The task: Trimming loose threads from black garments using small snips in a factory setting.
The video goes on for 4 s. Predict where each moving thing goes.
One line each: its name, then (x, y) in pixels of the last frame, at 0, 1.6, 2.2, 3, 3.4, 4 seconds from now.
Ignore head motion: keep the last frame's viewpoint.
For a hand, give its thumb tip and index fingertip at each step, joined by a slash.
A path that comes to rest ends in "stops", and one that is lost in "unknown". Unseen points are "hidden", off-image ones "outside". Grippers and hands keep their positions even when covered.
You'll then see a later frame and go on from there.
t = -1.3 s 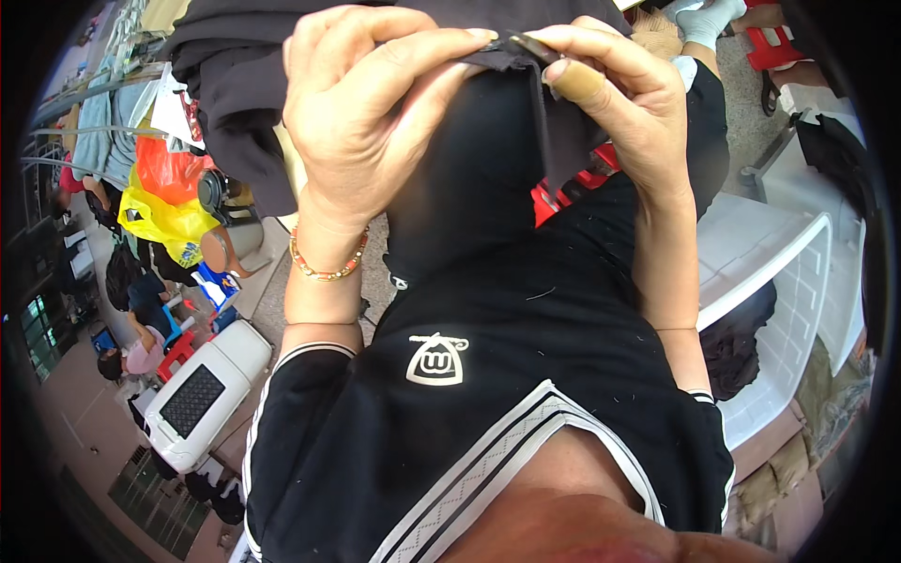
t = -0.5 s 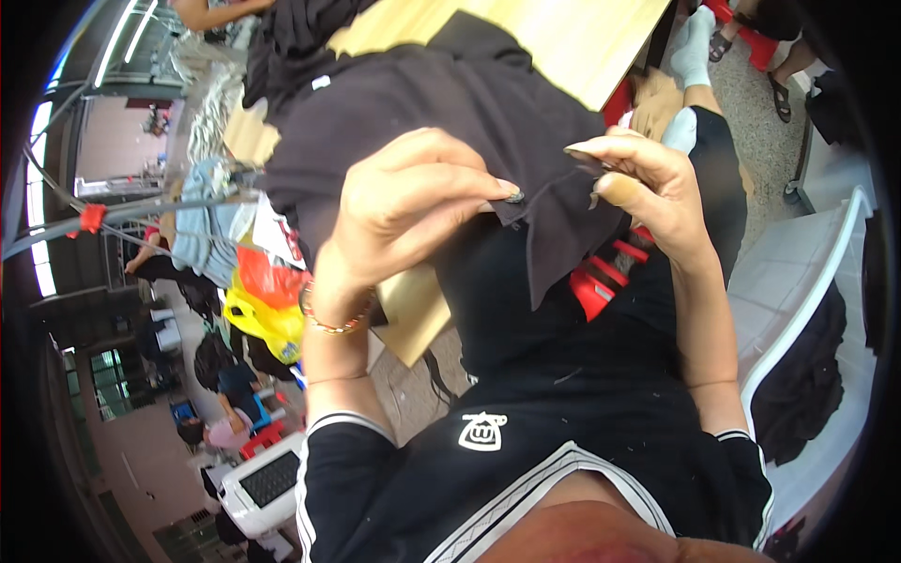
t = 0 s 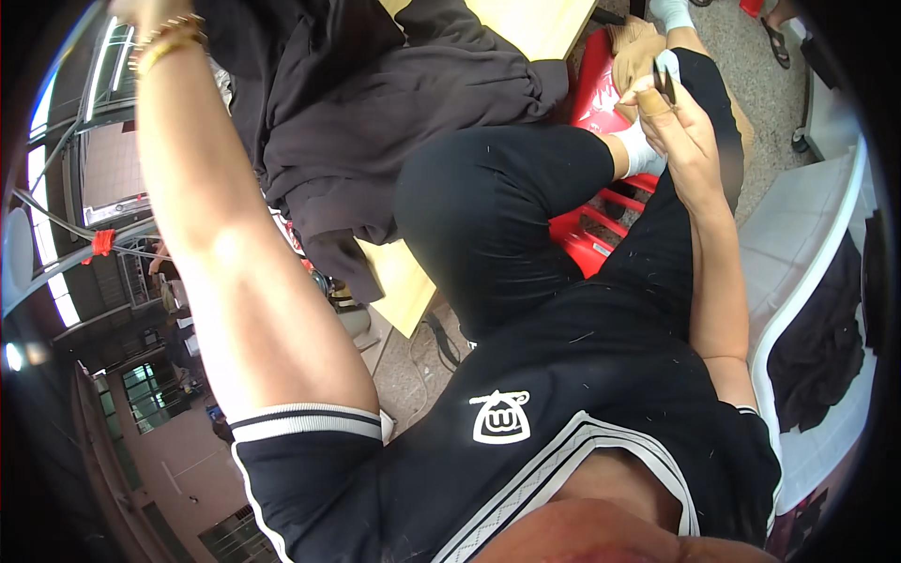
small thread snips: (664, 87) hidden outside (587, 26) (579, 17) (547, 58)
black buttoned shirt: (408, 99) (494, 63) (475, 46) (464, 73) (467, 87) (458, 88)
right hand: (654, 102)/(636, 100) outside outside/(632, 12) (558, 35)/(550, 31) (574, 28)/(571, 13) (545, 78)/(533, 40)

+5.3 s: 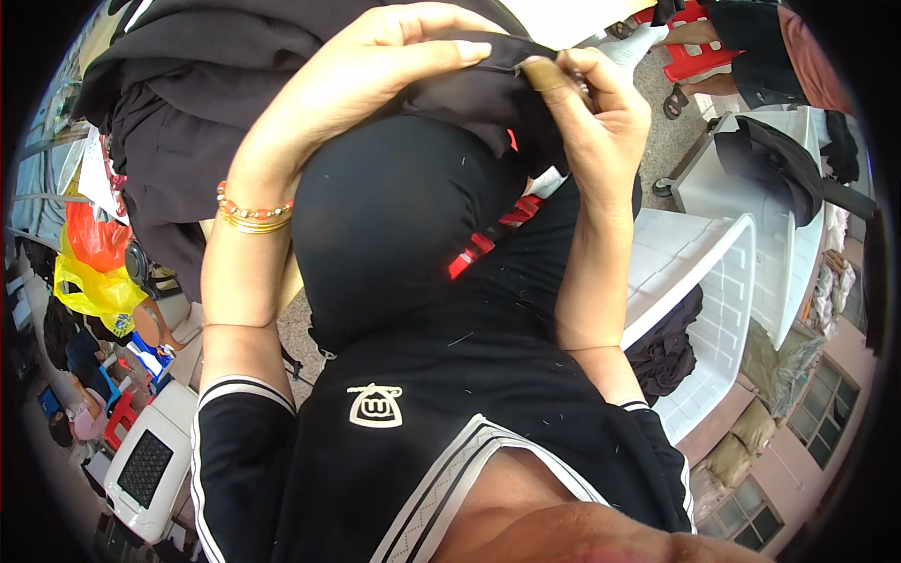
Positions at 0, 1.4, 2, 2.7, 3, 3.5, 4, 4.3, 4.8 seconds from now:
small thread snips: (574, 79) (526, 66) (530, 71) (556, 73) (612, 111) (434, 264) (420, 292) (415, 349) (367, 260)
black buttoned shirt: (380, 56) (405, 79) (406, 79) (410, 88) (416, 58) (443, 94) (436, 122) (354, 111) (357, 109)
left hand: (476, 50)/(497, 47) (456, 50)/(480, 43) (451, 49)/(473, 41) (459, 62)/(474, 56) (442, 37)/(466, 24) (362, 82)/(350, 55) (363, 102)/(366, 70) (361, 103)/(378, 73) (308, 86)/(315, 56)
right hand: (530, 68)/(548, 52) (510, 82)/(529, 47) (509, 87)/(529, 50) (515, 79)/(533, 36) (570, 113)/(587, 97) (465, 232)/(463, 217) (421, 261)/(426, 249) (390, 300)/(409, 288) (382, 263)/(360, 222)

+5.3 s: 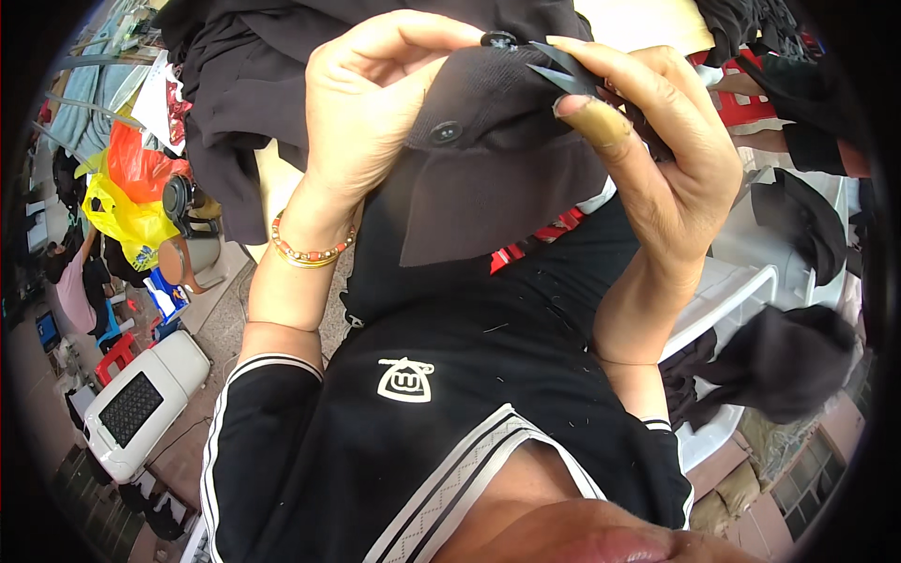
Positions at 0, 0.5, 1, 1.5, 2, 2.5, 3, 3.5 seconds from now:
small thread snips: (577, 79) (563, 71) (563, 78) (570, 78) (579, 86) (523, 58) (563, 85) (528, 127)
black buttoned shirt: (472, 113) (481, 118) (482, 121) (496, 124) (499, 135) (478, 141) (493, 144) (481, 146)
left hand: (447, 64)/(451, 38) (449, 72)/(455, 42) (453, 75)/(458, 42) (461, 79)/(472, 48) (468, 81)/(493, 59) (437, 74)/(436, 17) (444, 113)/(465, 86) (439, 111)/(450, 83)
right hand: (557, 113)/(565, 42) (559, 108)/(565, 40) (566, 118)/(567, 56) (575, 117)/(574, 58) (586, 124)/(585, 73) (536, 81)/(534, 50) (538, 99)/(546, 67) (517, 154)/(524, 105)

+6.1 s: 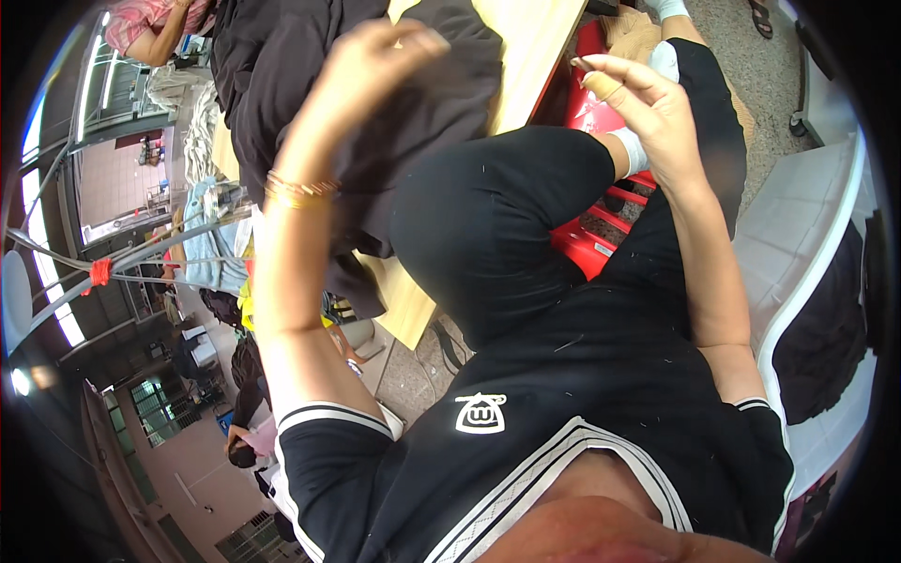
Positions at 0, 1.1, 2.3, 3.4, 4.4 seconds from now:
small thread snips: (583, 68) (622, 66) hidden (545, 92) (548, 76)
black buttoned shirt: (415, 99) (415, 99) (476, 88) (460, 104) (476, 93)
left hand: (433, 52)/(418, 34) (433, 104)/(416, 64) (359, 9)/outside (465, 100)/(473, 86) (485, 86)/(496, 69)
right hand: (595, 85)/(583, 62) (601, 75)/(577, 64) (606, 10)/(583, 8) (534, 107)/(521, 71) (536, 95)/(528, 63)

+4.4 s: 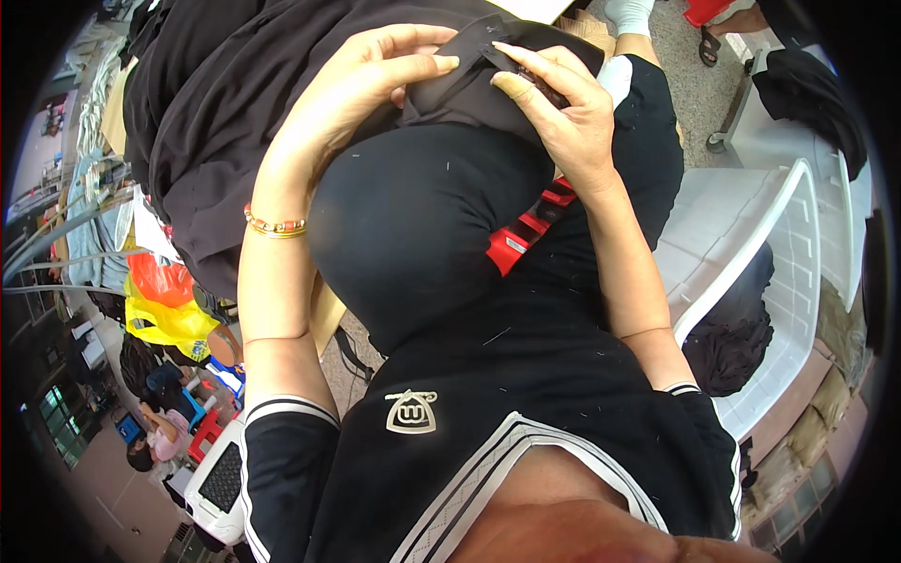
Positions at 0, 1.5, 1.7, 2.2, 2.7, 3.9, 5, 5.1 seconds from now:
small thread snips: (518, 69) (524, 56) (573, 59) (557, 303) (480, 323) (437, 381) (431, 192) (434, 190)
black buttoned shirt: (415, 70) (430, 78) (446, 85) (419, 158) (423, 193) (417, 186) (398, 214) (404, 212)
left hand: (442, 65)/(454, 49) (471, 57)/(489, 47) (466, 73)/(477, 57) (312, 166)/(284, 152) (350, 209)/(326, 193) (345, 222)/(332, 205) (364, 238)/(355, 207) (367, 235)/(357, 207)
right hand: (498, 87)/(500, 50) (515, 67)/(514, 36) (533, 56)/(542, 26) (544, 268)/(535, 247) (483, 285)/(471, 284) (427, 335)/(428, 327) (455, 209)/(408, 161) unknown

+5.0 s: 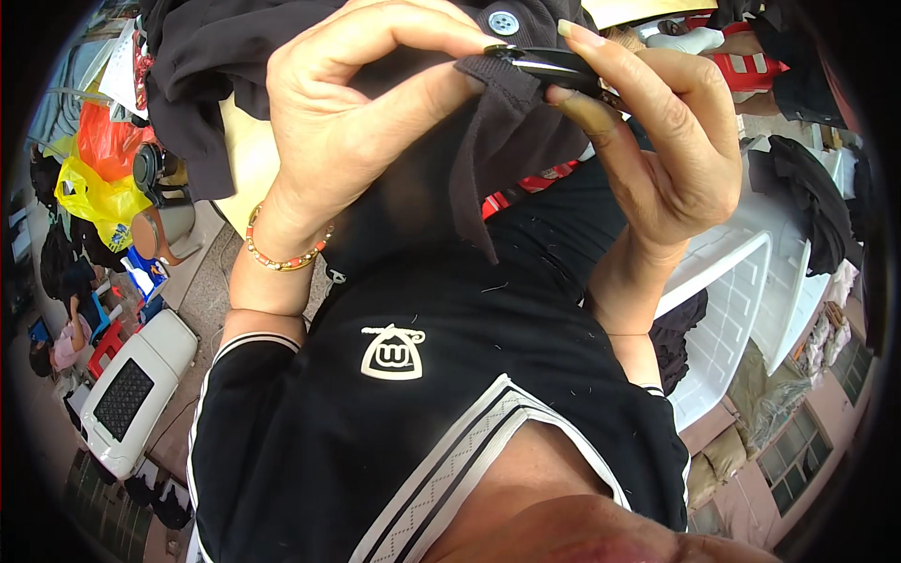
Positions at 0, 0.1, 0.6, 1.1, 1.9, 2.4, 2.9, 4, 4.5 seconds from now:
small thread snips: (563, 72) (564, 72) (569, 73) (599, 88) (639, 96) (672, 112) (675, 106) outside outside
black buttoned shirt: (472, 91) (479, 92) (480, 91) (512, 45) (533, 29) (513, 12) hidden hidden hidden
pile of black shirts: (204, 77) (204, 77) (204, 77) (204, 77) (204, 77) (204, 77) hidden outside hidden
left hand: (453, 84)/(452, 54) (457, 84)/(453, 55) (475, 92)/(474, 61) (477, 43)/(508, 0) (527, 18)/(537, 7) outside unknown

